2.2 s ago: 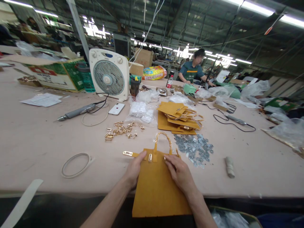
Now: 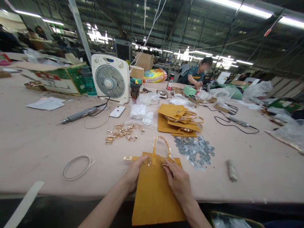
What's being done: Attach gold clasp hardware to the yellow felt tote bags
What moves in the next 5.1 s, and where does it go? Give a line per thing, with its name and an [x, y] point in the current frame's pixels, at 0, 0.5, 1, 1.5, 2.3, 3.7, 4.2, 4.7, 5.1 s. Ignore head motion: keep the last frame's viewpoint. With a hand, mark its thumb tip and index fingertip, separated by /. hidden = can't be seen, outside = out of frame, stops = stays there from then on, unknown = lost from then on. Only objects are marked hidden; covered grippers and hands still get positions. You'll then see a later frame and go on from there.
yellow felt tote bag panel with handle and beige lining: [158, 189] [158, 189] [159, 189] [162, 187] [164, 183] hidden [166, 179] [165, 183] [165, 188]
small silver backing plate: hidden hidden hidden hidden hidden hidden hidden [202, 159] [207, 154]
left hand: [150, 157]/[156, 160] [153, 157]/[157, 162] [152, 157]/[158, 161] [154, 164]/[154, 159] [147, 151]/[152, 162] unknown
right hand: [167, 168]/[162, 161] [168, 169]/[161, 164] [167, 169]/[160, 163] [166, 179]/[170, 163] [193, 178]/[186, 162] [216, 166]/[214, 162] [209, 162]/[203, 155] [206, 163]/[203, 162] [208, 155]/[207, 155]

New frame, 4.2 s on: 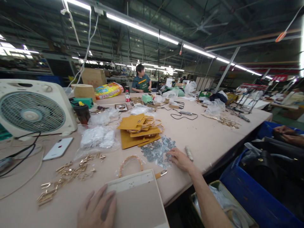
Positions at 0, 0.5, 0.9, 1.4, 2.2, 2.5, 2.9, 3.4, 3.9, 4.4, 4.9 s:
yellow felt tote bag panel with handle and beige lining: [137, 203] [135, 209] [133, 217] [135, 216] [134, 211] stops
small silver backing plate: hidden [167, 159] [169, 153] [133, 179] [130, 185] [131, 188] [131, 186] [132, 185] stops
left hand: [109, 207]/[117, 200] [112, 202]/[113, 195] [109, 207]/[112, 197] [134, 194]/[126, 178] [133, 193]/[125, 178] [133, 192]/[125, 177] [132, 192]/[125, 176] [133, 192]/[125, 176] [134, 190]/[128, 174] stops
right hand: [171, 159]/[166, 155] [169, 161]/[167, 161] [168, 154]/[169, 153] [131, 181]/[132, 183] [130, 184]/[129, 188] [132, 189]/[128, 194] [130, 186]/[129, 190] [132, 184]/[131, 180] [158, 160]/[156, 158] [166, 153]/[161, 152] [163, 153]/[163, 154]

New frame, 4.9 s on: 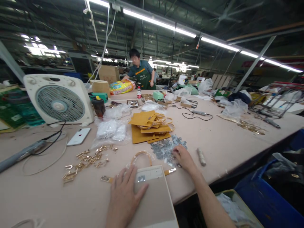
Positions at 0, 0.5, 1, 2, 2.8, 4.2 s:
small silver backing plate: [173, 153] [169, 164] [164, 171] [158, 176] stops
left hand: [143, 183]/[137, 167] [158, 188]/[157, 173] [161, 185]/[157, 179] [163, 185]/[158, 175] [161, 183]/[159, 173] [123, 190]/[124, 182]
right hand: [174, 152]/[174, 152] [170, 167]/[169, 165] [165, 171]/[165, 169] [157, 177]/[156, 176] [181, 162]/[179, 160] [183, 163]/[180, 161]

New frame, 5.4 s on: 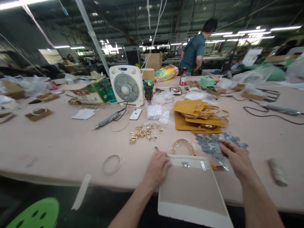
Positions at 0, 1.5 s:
small silver backing plate: [219, 142] [166, 159]
left hand: [170, 163]/[171, 162] [172, 169]/[170, 157]
right hand: [219, 144]/[217, 142] [169, 159]/[168, 161]

